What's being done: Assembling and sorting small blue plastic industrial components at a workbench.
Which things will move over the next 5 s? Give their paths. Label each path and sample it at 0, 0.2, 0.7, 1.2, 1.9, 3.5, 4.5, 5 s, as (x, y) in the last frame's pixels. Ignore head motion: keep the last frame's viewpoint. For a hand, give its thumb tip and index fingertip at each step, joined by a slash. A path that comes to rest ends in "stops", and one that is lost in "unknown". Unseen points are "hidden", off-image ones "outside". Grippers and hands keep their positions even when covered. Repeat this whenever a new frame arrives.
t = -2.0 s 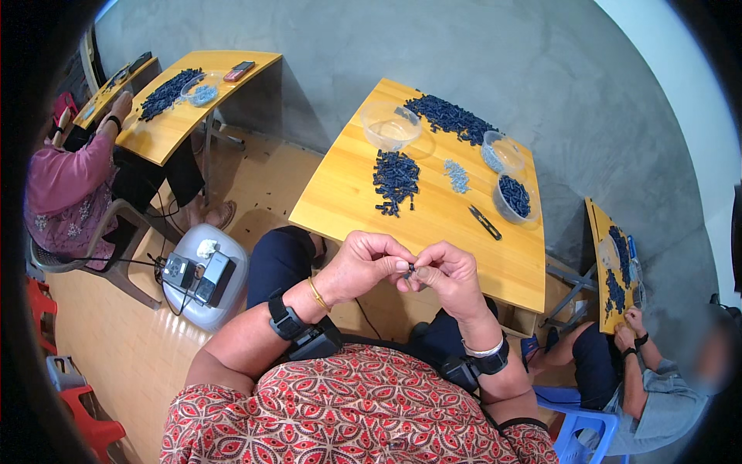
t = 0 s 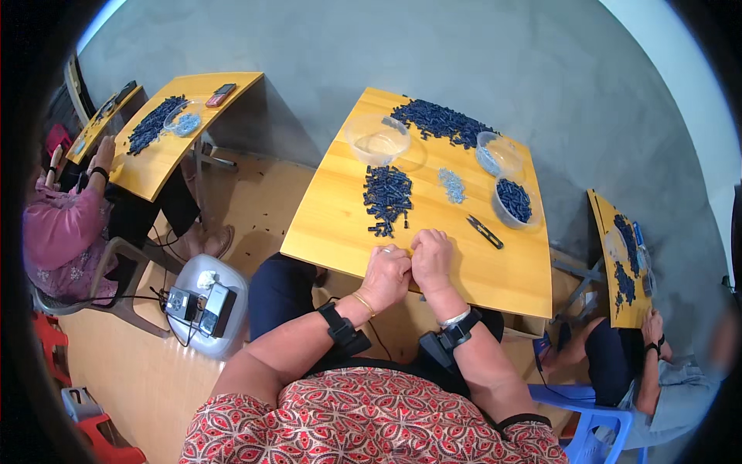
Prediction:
left hand: (407, 274)/(406, 277) (402, 273)/(404, 275) (406, 269)/(405, 270) (411, 254)/(417, 258) (408, 261)/(417, 258) (377, 269)/(381, 275) (378, 242)/(386, 239) (379, 245)/(387, 241)
right hand: (419, 245)/(416, 246) (415, 245)/(414, 250) (419, 242)/(418, 243) (427, 263)/(429, 254) (440, 261)/(441, 256) (381, 278)/(382, 273) (459, 217)/(456, 212) (454, 212)/(451, 205)

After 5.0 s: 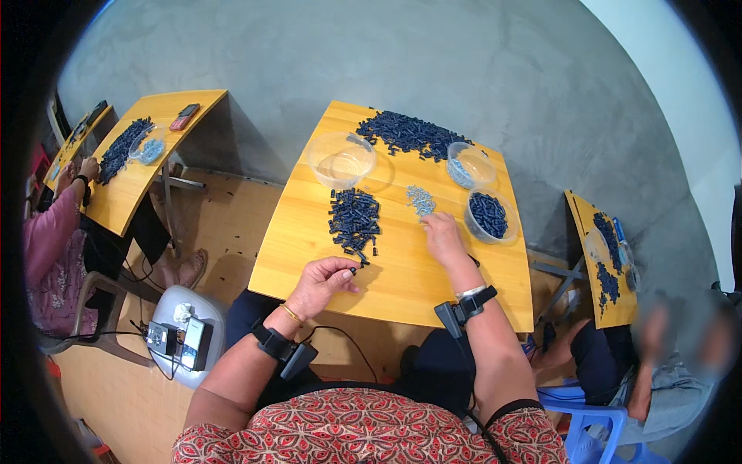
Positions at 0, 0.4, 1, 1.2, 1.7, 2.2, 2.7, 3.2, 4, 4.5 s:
right hand: (426, 231)/(422, 225) (421, 246)/(416, 241) (421, 230)/(422, 229) (429, 226)/(429, 225) (427, 254)/(428, 248) (423, 234)/(428, 232) (431, 252)/(431, 245) (407, 217)/(405, 211) (393, 259)/(394, 255) (406, 280)/(404, 279)

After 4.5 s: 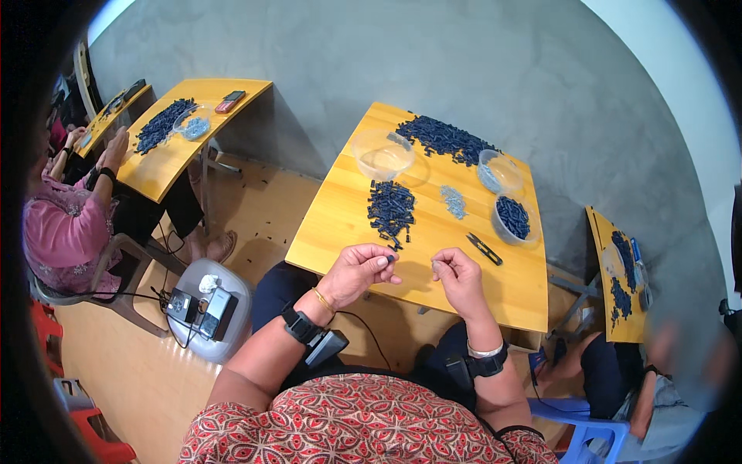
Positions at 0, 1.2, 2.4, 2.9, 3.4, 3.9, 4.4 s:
dark blue plastic sleeve: (391, 259) (407, 277) (419, 293) (419, 289) (409, 297) (365, 283) (367, 275)
small light blue insert: (435, 264) (430, 288) hidden hidden hidden hidden hidden
left hand: (384, 261)/(394, 258) (403, 280)/(417, 276) (412, 297)/(418, 294) (411, 295)/(417, 294) (403, 298)/(408, 298) (360, 286)/(364, 287) (361, 278)/(368, 277)
right hand: (433, 265)/(432, 264) (431, 287)/(430, 284) (431, 294)/(429, 295) (440, 293)/(437, 286) (428, 312)/(417, 302) (404, 259)/(402, 255) (396, 259)/(396, 254)

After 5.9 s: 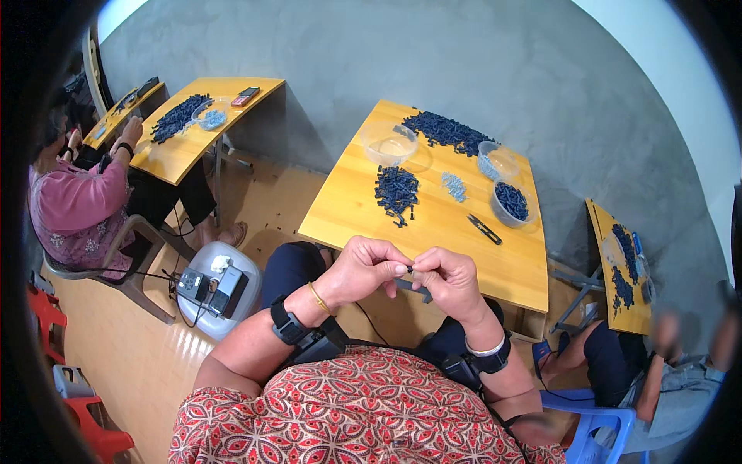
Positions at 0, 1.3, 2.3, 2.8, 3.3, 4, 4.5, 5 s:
dark blue plastic sleeve: (408, 269) (418, 257) hidden hidden (433, 250) hidden hidden hidden
dark blue plastic plug: (413, 270) hidden hidden hidden (441, 253) hidden hidden hidden
left hand: (402, 270)/(408, 270) (414, 262)/(415, 258) (406, 261)/(406, 263) (415, 232)/(417, 238) (423, 250)/(427, 253) (418, 232)/(422, 239) (402, 224)/(407, 231) (361, 194)/(371, 200)
right hand: (415, 272)/(416, 276) (430, 251)/(429, 250) (419, 240)/(418, 244) (422, 244)/(428, 234) (438, 255)/(440, 251) (503, 234)/(504, 232) (438, 210)/(438, 207) (417, 222)/(417, 218)

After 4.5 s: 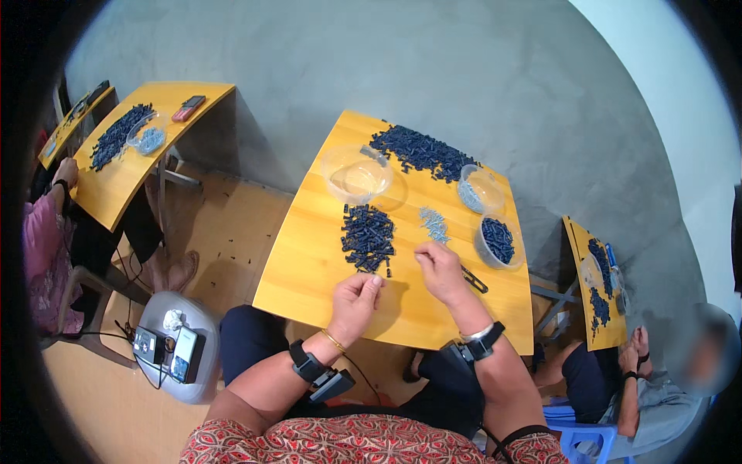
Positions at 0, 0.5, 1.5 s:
left hand: (379, 282)/(385, 290) (327, 248)/(341, 254) (377, 278)/(382, 288)
right hand: (420, 257)/(420, 253) (396, 272)/(396, 268) (392, 288)/(392, 282)

